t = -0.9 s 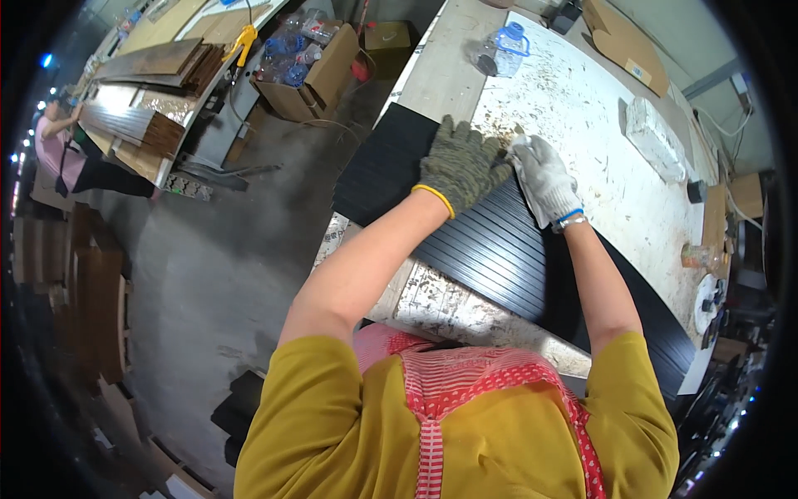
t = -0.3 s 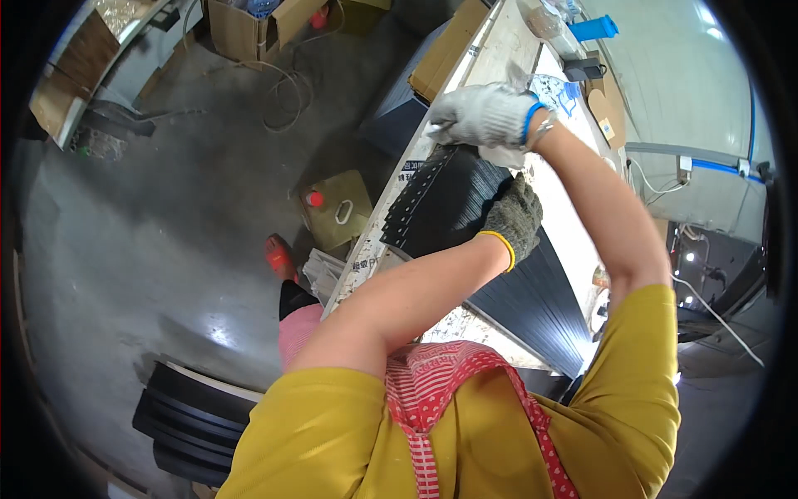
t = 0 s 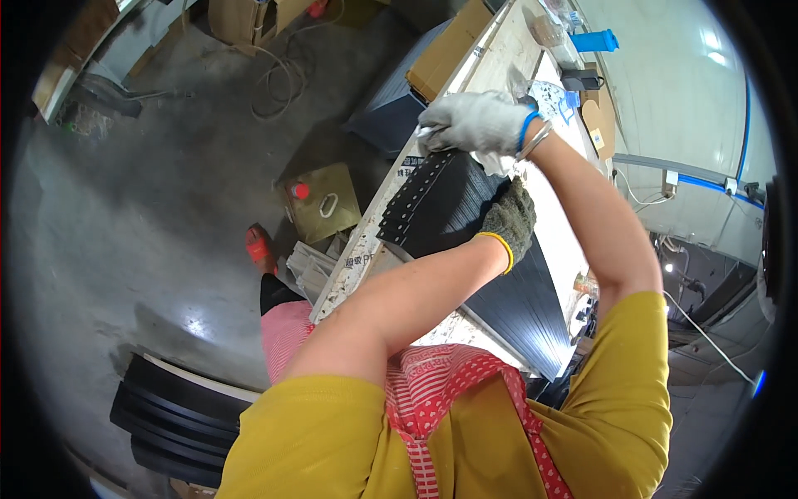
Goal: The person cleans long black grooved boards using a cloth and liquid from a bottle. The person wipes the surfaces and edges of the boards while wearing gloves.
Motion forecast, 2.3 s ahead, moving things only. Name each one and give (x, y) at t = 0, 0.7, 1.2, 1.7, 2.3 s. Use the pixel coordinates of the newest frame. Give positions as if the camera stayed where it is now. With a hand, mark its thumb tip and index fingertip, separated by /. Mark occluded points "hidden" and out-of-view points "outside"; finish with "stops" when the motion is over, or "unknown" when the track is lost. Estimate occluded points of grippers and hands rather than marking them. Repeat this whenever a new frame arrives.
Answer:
white cleaning cloth: (494, 160) (489, 164) (492, 197) (524, 123) (510, 142)
right hand: (435, 141)/(437, 129) (431, 136)/(434, 131) (416, 184)/(422, 175) (452, 88)/(451, 88) (470, 112)/(470, 105)

